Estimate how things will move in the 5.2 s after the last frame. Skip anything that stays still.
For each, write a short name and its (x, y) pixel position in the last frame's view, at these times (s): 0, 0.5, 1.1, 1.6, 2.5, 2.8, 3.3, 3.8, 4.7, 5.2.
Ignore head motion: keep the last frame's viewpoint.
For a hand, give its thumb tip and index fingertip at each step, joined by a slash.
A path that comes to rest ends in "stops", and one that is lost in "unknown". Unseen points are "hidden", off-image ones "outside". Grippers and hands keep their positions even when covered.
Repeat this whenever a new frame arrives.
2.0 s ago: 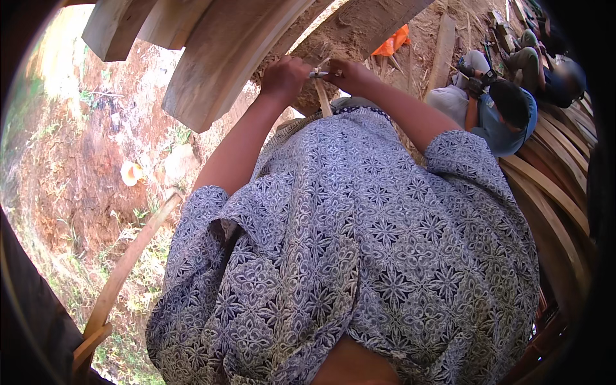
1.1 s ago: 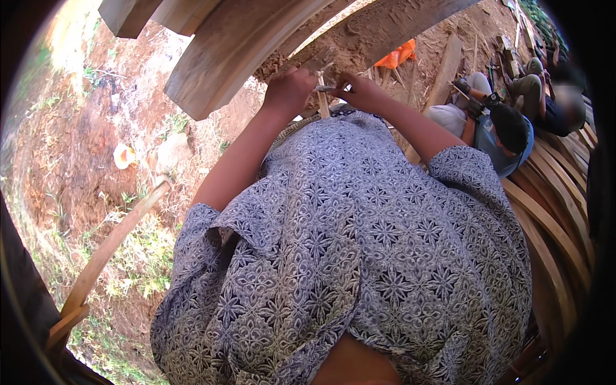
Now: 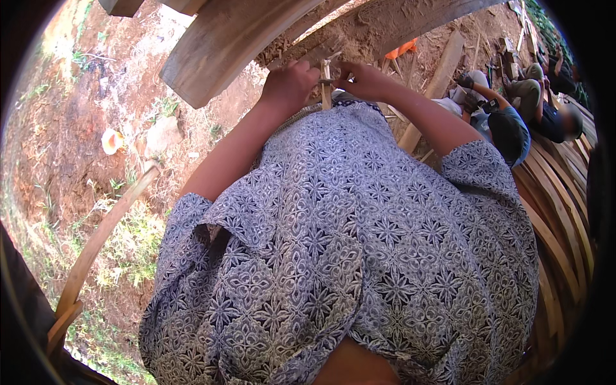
small metal spokeshave: (328, 81) (325, 66) (329, 70) (329, 67) (327, 63) (327, 62) (330, 79) (325, 62) (324, 67) (333, 96)
left hand: (311, 85)/(308, 80) (310, 70)/(308, 67) (313, 74)/(309, 69) (313, 65)/(311, 61) (312, 65)/(310, 62) (313, 62)/(311, 59) (319, 83)/(313, 80) (310, 64)/(309, 60) (310, 72)/(306, 71) (321, 100)/(313, 98)
right hand: (335, 84)/(344, 80) (328, 73)/(340, 70) (339, 74)/(344, 69) (340, 71)/(339, 68) (335, 70)/(340, 67) (335, 65)/(343, 64) (338, 85)/(348, 84) (331, 68)/(340, 67) (333, 71)/(343, 68) (342, 100)/(355, 98)

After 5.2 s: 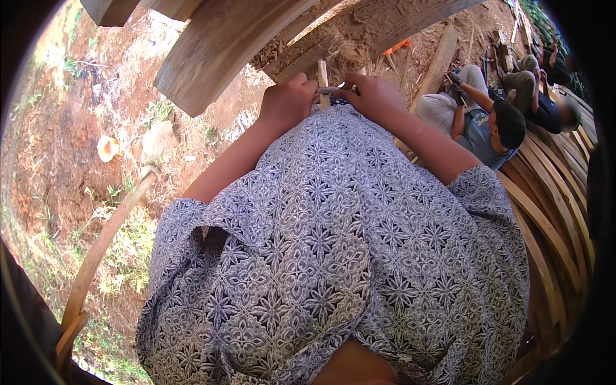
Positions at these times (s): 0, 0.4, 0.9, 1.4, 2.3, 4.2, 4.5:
small metal spokeshave: (327, 90) (320, 62) (317, 77) (319, 89) (320, 74) (302, 69) (307, 74)
left hand: (316, 96)/(308, 94) (306, 66)/(299, 63) (306, 83)/(298, 81) (307, 93)/(301, 89) (308, 74)/(304, 70) (289, 65)/(286, 62) (299, 75)/(293, 71)
right hand: (337, 94)/(349, 92) (326, 67)/(336, 63) (325, 80)/(338, 77) (326, 94)/(339, 91) (327, 80)/(337, 80) (307, 74)/(315, 74) (316, 84)/(328, 84)

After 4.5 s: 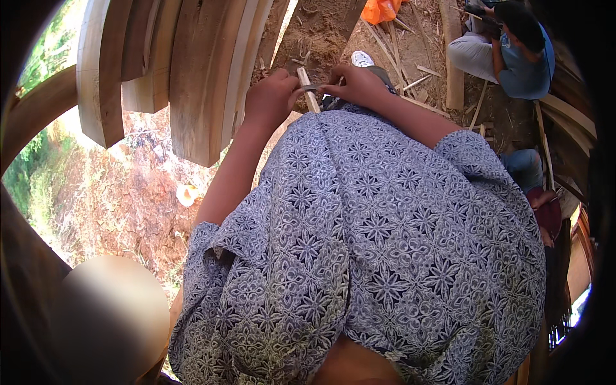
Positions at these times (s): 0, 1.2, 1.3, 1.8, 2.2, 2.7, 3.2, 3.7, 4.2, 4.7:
small metal spokeshave: (310, 87) (319, 93) (319, 91) (310, 71) (322, 96) (318, 73) (341, 92) (341, 71) (345, 73) (354, 89)
left hand: (301, 92)/(295, 91) (309, 98)/(300, 97) (309, 96)/(300, 95) (301, 75)/(293, 74) (312, 104)/(303, 103) (310, 79)/(301, 80) (334, 102)/(325, 104) (332, 80)/(323, 82) (338, 82)/(330, 86) (343, 98)/(335, 99)
right hand: (322, 92)/(336, 86) (329, 98)/(346, 93) (328, 96)/(345, 91) (320, 76)/(337, 73) (333, 101)/(354, 96) (328, 75)/(344, 66) (349, 95)/(369, 82) (350, 72)/(365, 58) (351, 72)/(368, 59) (366, 88)/(383, 74)

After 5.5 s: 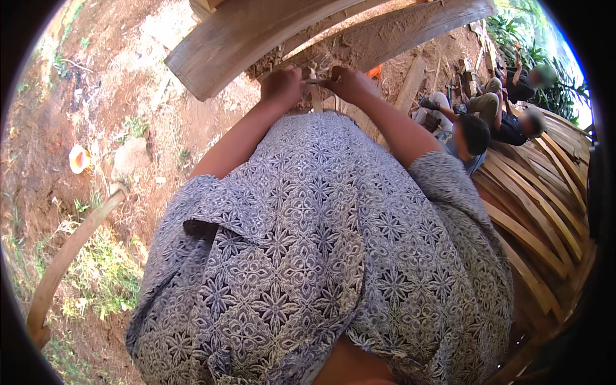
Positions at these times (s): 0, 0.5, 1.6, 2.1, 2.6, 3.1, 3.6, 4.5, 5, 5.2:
small metal spokeshave: (314, 81) (318, 97) (316, 85) (312, 89) (314, 85) (325, 105) (317, 80) (320, 91) stops
left hand: (304, 84)/(296, 85) (308, 101)/(299, 98) (305, 87)/(300, 86) (300, 93)/(294, 91) (300, 83)/(295, 82) (311, 113)/(304, 112) (305, 83)/(301, 84) (304, 101)/(302, 99) (298, 100)/(303, 87) (302, 98)/(307, 85)
right hand: (319, 85)/(335, 83) (326, 102)/(342, 102) (322, 90)/(338, 87) (322, 92)/(334, 89) (322, 85)/(333, 82) (337, 106)/(350, 100) (326, 82)/(339, 79) (325, 91)/(337, 81) (321, 96)/(334, 87) (323, 93)/(336, 86)

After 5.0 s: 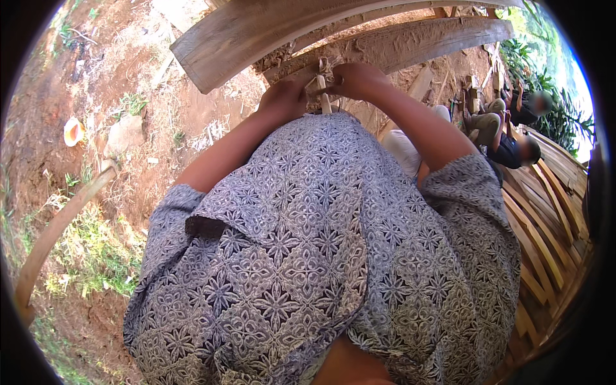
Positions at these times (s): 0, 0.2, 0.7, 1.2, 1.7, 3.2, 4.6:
small metal spokeshave: (321, 90) (322, 89) (328, 98) (318, 83) (313, 108) (307, 112) (299, 105)
left hand: (302, 93)/(309, 80) (307, 92)/(314, 79) (314, 101)/(308, 99) (308, 81)/(301, 78) (301, 108)/(293, 104) (298, 108)/(290, 102) (289, 106)/(278, 98)
right hand: (327, 92)/(341, 84) (329, 89)/(343, 84) (339, 101)/(352, 95) (326, 89)/(339, 91) (323, 117)/(337, 120) (312, 121)/(324, 124) (308, 114)/(319, 116)

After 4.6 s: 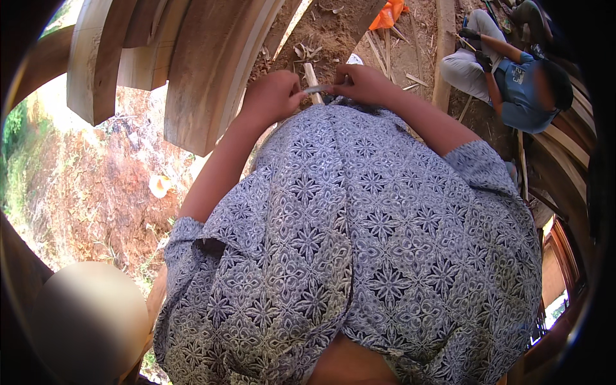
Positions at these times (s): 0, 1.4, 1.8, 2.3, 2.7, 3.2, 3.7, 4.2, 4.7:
small metal spokeshave: (315, 90) (311, 60) (326, 92) (315, 67) (318, 79) (318, 60) (323, 62) (340, 52) (336, 60)
thin pale wooden stick: (313, 84) (313, 84) (313, 84) (313, 84) (313, 84) (313, 84) (313, 84) (306, 85) (305, 73)
left hand: (304, 97)/(291, 96) (302, 64)/(289, 66) (315, 103)/(300, 103) (307, 75)/(294, 78) (310, 87)/(296, 88) (307, 64)/(294, 66) (317, 72)/(304, 74) (328, 88)/(331, 97) (331, 76)/(334, 82)
right hand: (328, 94)/(343, 88) (323, 63)/(332, 55) (338, 92)/(350, 84) (326, 68)/(337, 60) (330, 79)/(337, 65) (327, 62)/(338, 51) (331, 61)/(342, 52) (342, 55)/(358, 57) (337, 61)/(341, 60)

